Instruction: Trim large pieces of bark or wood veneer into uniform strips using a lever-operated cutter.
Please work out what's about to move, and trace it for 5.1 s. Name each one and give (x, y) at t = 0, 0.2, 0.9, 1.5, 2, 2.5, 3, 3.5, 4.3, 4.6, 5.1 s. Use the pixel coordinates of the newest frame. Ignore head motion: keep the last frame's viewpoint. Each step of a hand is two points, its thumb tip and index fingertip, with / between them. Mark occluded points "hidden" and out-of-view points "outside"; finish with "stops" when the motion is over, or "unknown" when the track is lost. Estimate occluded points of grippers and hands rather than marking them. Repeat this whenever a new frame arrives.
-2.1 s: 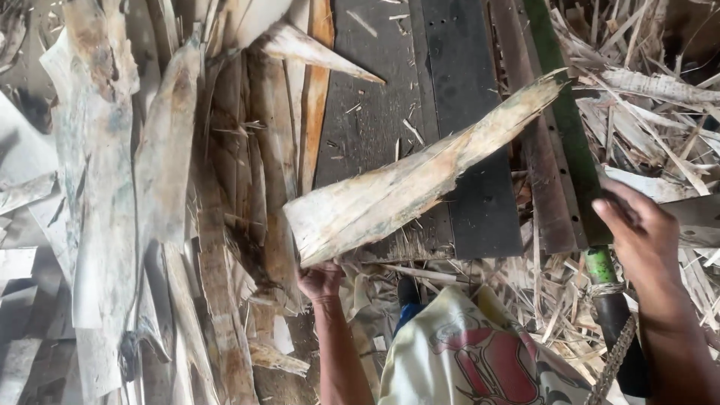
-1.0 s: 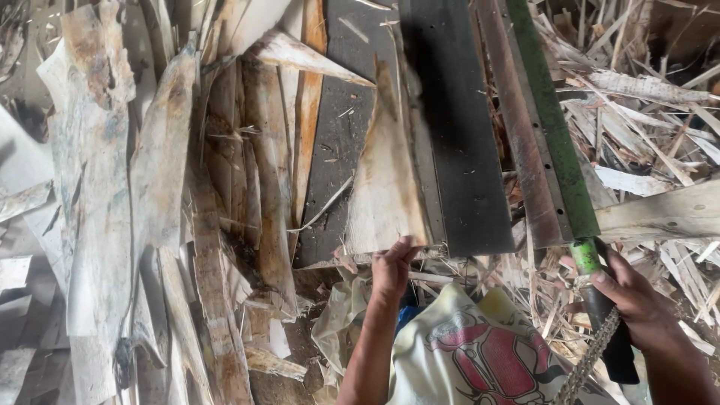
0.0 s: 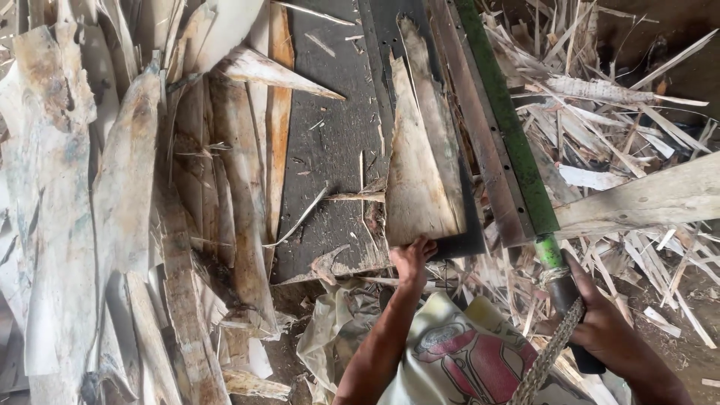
pale tapered veneer piece: (423, 158) (430, 145) (431, 145) (391, 153) (380, 186) (408, 169) (403, 165) (385, 166) (436, 170) (443, 166) (445, 155)
green cutter lever with blade and black handle: (513, 141) (513, 138) (502, 156) (487, 148) (509, 145) (503, 154) (488, 150) (509, 142) (509, 144) (516, 141) (490, 167)
left hand: (424, 235)/(427, 237) (430, 219)/(432, 220) (436, 214)/(435, 216) (390, 212)/(379, 210) (356, 232)/(341, 226) (363, 185)/(347, 165) (365, 185)/(347, 166) (364, 203)/(336, 180) (413, 203)/(414, 202) (432, 203)/(427, 206) (442, 199)/(437, 195)
right hand: (542, 324)/(567, 259) (537, 308)/(563, 247) (523, 298)/(537, 269) (516, 303)/(527, 282) (535, 306)/(552, 284) (527, 301)/(540, 283) (515, 291)/(520, 278) (530, 295)/(545, 285) (524, 293)/(547, 280) (539, 301)/(551, 280) (511, 298)/(519, 282)

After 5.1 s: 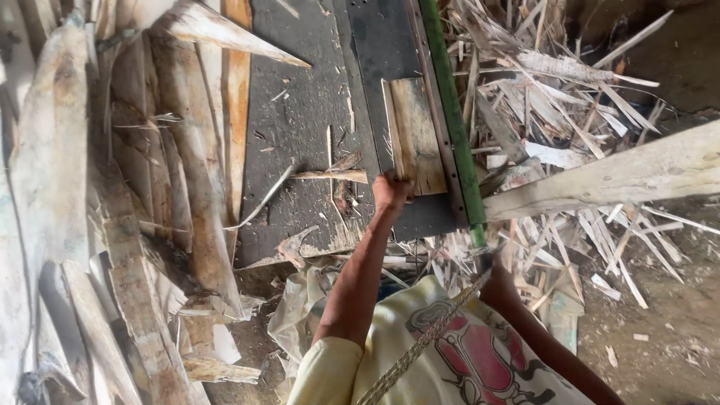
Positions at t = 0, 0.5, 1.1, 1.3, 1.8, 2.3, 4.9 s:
pale tapered veneer piece: (414, 135) (372, 146) (388, 156) (401, 165) (428, 143) (425, 147) hidden
green cutter lever with blade and black handle: (460, 146) (477, 131) (496, 129) (503, 131) (491, 135) (486, 131) hidden
left hand: (412, 181)/(407, 177) (402, 187)/(367, 167) (371, 196)/(378, 198) (388, 206)/(392, 206) (426, 180)/(420, 177) (422, 185)/(419, 188) (183, 335)/(175, 322)
right hand: (481, 278)/(487, 262) (498, 284)/(513, 270) (504, 288)/(517, 270) (514, 285)/(518, 269) (509, 284)/(520, 262) (510, 288)/(526, 257) (443, 216)/(446, 196)

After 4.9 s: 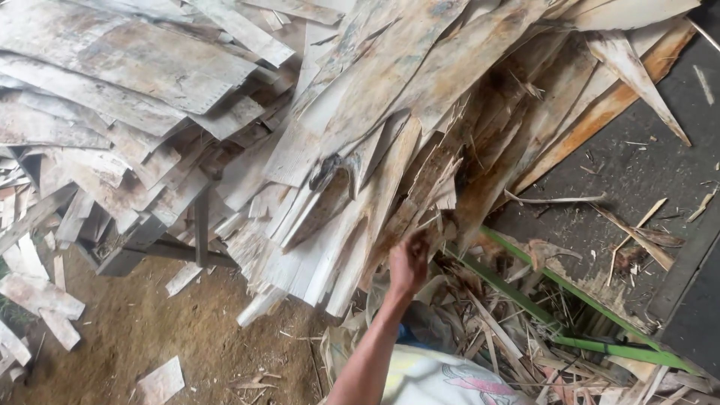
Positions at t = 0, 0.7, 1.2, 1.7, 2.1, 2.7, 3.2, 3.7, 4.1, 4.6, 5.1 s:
long veneer sheet with oval knot hole: (399, 51) (421, 62) (442, 98) (453, 125) (518, 87) (609, 221) (569, 256) (603, 280) (629, 295) (646, 297) (661, 285)
left hand: (426, 241)/(427, 229) (363, 158)/(338, 141) (392, 192)/(394, 191) (428, 279)/(439, 255) (488, 295)/(508, 263) (512, 294)/(500, 262) (514, 294)/(525, 277) (556, 333)/(562, 310) (570, 346)/(568, 337) (580, 367)/(583, 355) (604, 369)/(601, 346)
right hand: (663, 385)/(679, 375) (428, 311)/(438, 297) (453, 231)/(450, 221) (412, 214)/(445, 185) (523, 218)/(530, 201) (569, 293)/(587, 282) (551, 301)/(562, 301) (565, 386)/(559, 373) outside/(596, 399) outside outside

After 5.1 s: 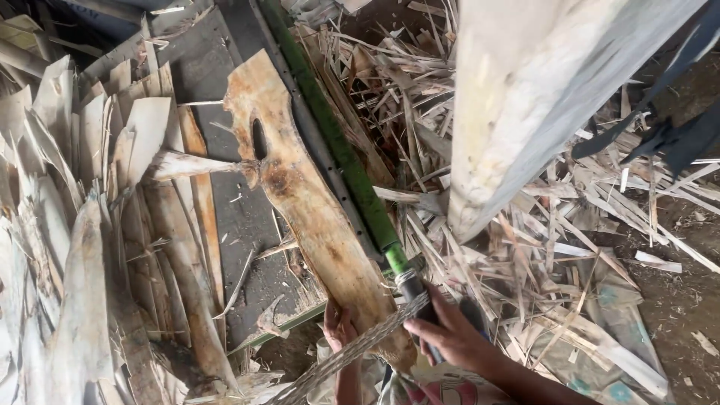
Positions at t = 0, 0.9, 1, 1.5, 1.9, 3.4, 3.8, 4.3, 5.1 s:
green cutter lever with blade and black handle: (343, 163) (348, 167) (355, 160) (374, 152) (359, 165) (372, 156) (376, 163) (370, 160) (364, 163)
long veneer sheet with oval knot hole: (317, 219) (313, 205) (315, 195) (311, 195) (314, 205) (319, 180) (307, 178) (285, 194) (285, 192)
left hand: (345, 306)/(336, 292) (341, 289)/(328, 281) (343, 285)/(323, 278) (338, 273)/(331, 264) (349, 284)/(333, 269) (352, 253)/(341, 241) (345, 253)/(338, 241) (345, 272)/(301, 257) (342, 263)/(319, 252)
right hand: (412, 324)/(416, 278) (419, 327)/(413, 282) (421, 325)/(416, 281) (434, 302)/(430, 281) (395, 315)/(396, 279) (424, 303)/(427, 286) (434, 296)/(434, 293) (432, 305)/(434, 281) (415, 306)/(423, 286)

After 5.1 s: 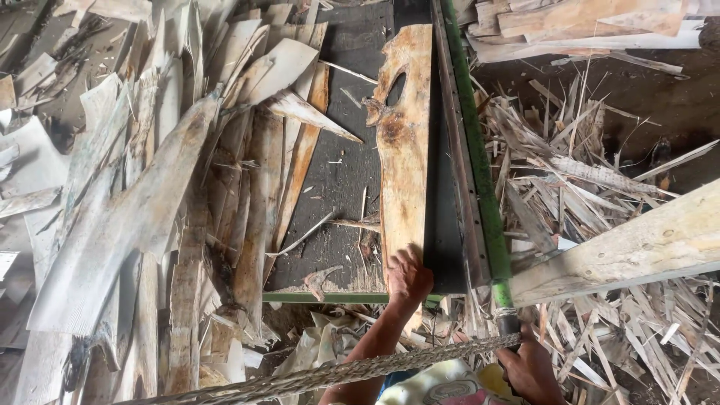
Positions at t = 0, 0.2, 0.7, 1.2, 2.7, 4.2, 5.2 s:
green cutter lever with blade and black handle: (481, 186) (482, 189) (491, 187) (490, 190) (489, 181) (470, 175) (468, 183)
long veneer sheet with oval knot hole: (403, 174) (399, 170) (393, 140) (377, 200) (418, 207) (421, 192) (419, 194)
left hand: (423, 267)/(403, 245) (414, 267)/(403, 240) (379, 251)/(386, 223) (373, 284)/(368, 270) (412, 295)/(400, 264) (408, 293)/(398, 263) (407, 285)/(399, 260)
right hand: (496, 346)/(507, 330) (496, 347)/(507, 329) (503, 347)/(512, 331) (500, 350)/(515, 329) (512, 340)/(524, 318) (489, 328)/(510, 314) (489, 338)/(495, 324)

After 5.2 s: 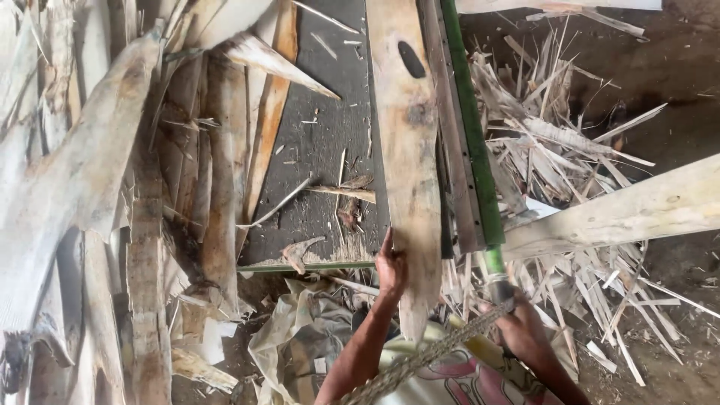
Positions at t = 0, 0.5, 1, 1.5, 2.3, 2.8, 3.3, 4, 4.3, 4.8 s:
green cutter lever with blade and black handle: (476, 146) (487, 150) (467, 147) (498, 145) (520, 159) stops
long veneer sheet with oval knot hole: (409, 158) (413, 152) (412, 139) (413, 148) (378, 203) (373, 239) (364, 239) (367, 247) (370, 250) (347, 242)
narrow ragged veneer offcut: hidden hidden hidden hidden (452, 149) (450, 192) (442, 192) (455, 202) (450, 214) hidden
left hand: (398, 254)/(388, 229) (401, 245)/(393, 221) (405, 247)/(393, 224) (394, 233)/(385, 210) (317, 321)/(315, 295) (290, 376)/(307, 362) (310, 325)/(311, 319) (292, 336)/(293, 332) (295, 339)/(296, 330) (265, 349)/(272, 337)
right hand: (489, 306)/(492, 290) (503, 307)/(514, 287) (464, 289)/(473, 283) (508, 304)/(516, 283) (508, 315)/(502, 291) (422, 218)/(440, 213) (414, 213)/(419, 216) (435, 229)/(437, 229) (437, 249)/(437, 250) (462, 287)/(463, 285)

